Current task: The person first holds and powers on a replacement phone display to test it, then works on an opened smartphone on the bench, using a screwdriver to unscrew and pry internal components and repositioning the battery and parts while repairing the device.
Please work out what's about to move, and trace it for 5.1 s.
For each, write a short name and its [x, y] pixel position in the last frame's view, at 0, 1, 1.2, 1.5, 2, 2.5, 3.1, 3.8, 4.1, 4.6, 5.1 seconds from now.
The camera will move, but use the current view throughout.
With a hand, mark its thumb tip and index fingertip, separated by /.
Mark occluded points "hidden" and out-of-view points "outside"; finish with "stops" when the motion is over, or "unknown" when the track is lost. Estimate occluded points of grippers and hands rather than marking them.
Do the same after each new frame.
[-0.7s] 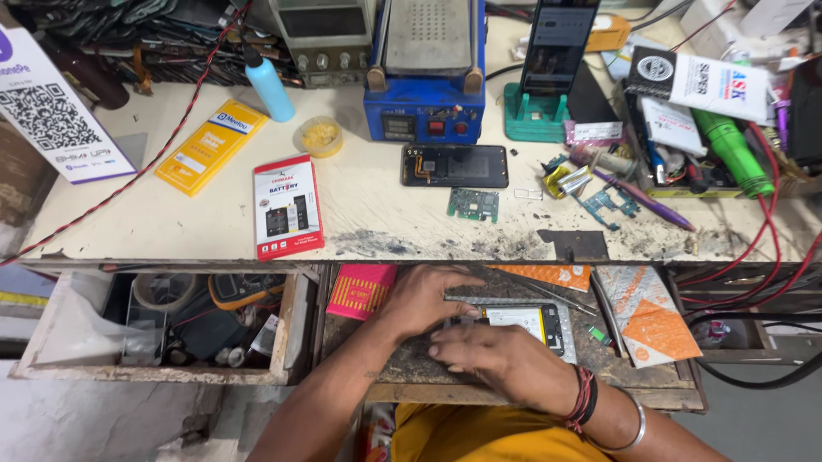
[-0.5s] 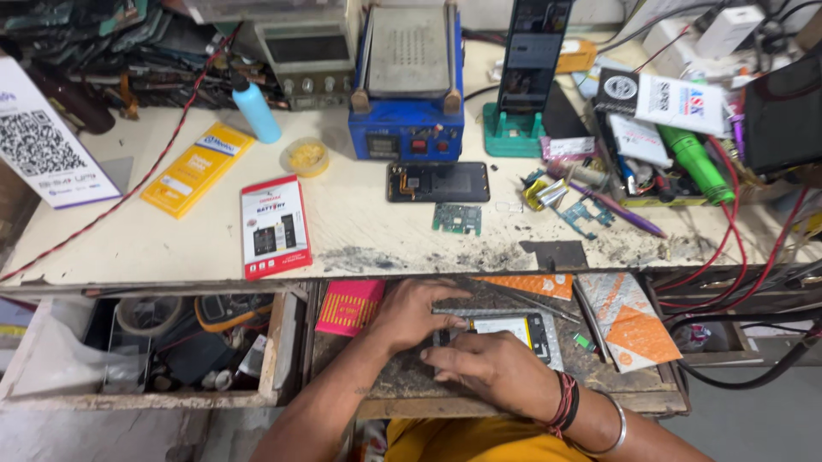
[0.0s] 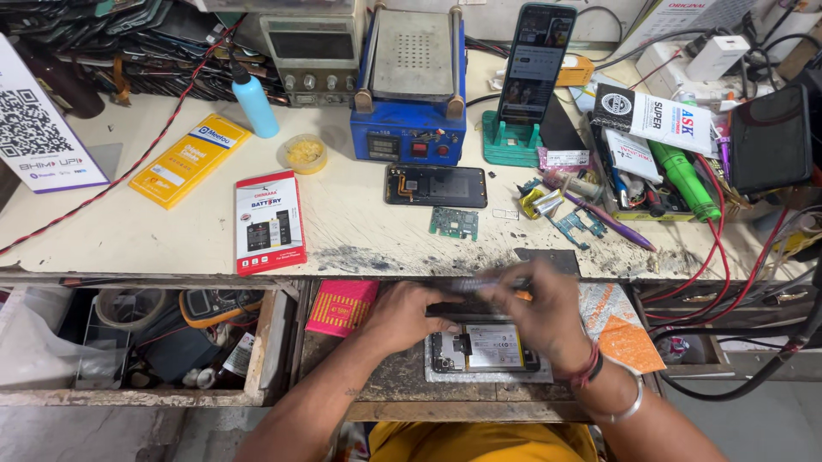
metal precision screwdriver: [485, 284] [465, 191] [465, 191] [491, 210] [526, 296] [518, 320] [517, 322] [517, 323] [515, 320] [512, 321] [528, 324]
left hand: [453, 333]/[458, 299] [459, 332]/[461, 297] [458, 332]/[462, 298] [460, 328]/[463, 296] [470, 316]/[467, 287] [467, 318]/[468, 298] [466, 315]/[469, 304] [468, 317]/[469, 308] [468, 318]/[469, 309] [469, 321]/[468, 310] [473, 324]/[478, 297]
right hand: [483, 290]/[499, 281] [458, 193]/[452, 182] [458, 193]/[452, 182] [473, 207]/[468, 198] [539, 309]/[533, 297] [536, 334]/[531, 321] [538, 335]/[533, 322] [534, 333]/[529, 317] [523, 327]/[534, 308] [515, 323]/[529, 310] [546, 325]/[573, 307]

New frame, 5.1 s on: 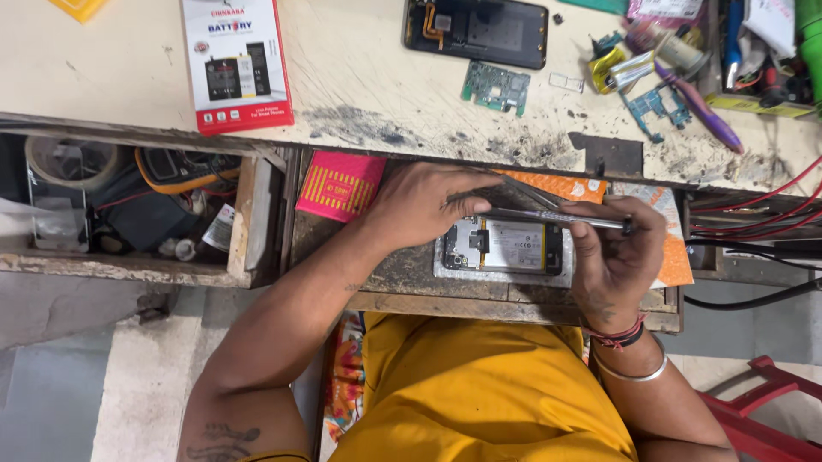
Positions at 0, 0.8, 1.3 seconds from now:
metal precision screwdriver: [555, 218] [516, 254] [501, 244]
left hand: [489, 211]/[499, 180] [483, 234]/[499, 195] [483, 236]/[500, 195]
right hand: [576, 221]/[615, 204] [515, 258]/[542, 227] [497, 249]/[520, 220]

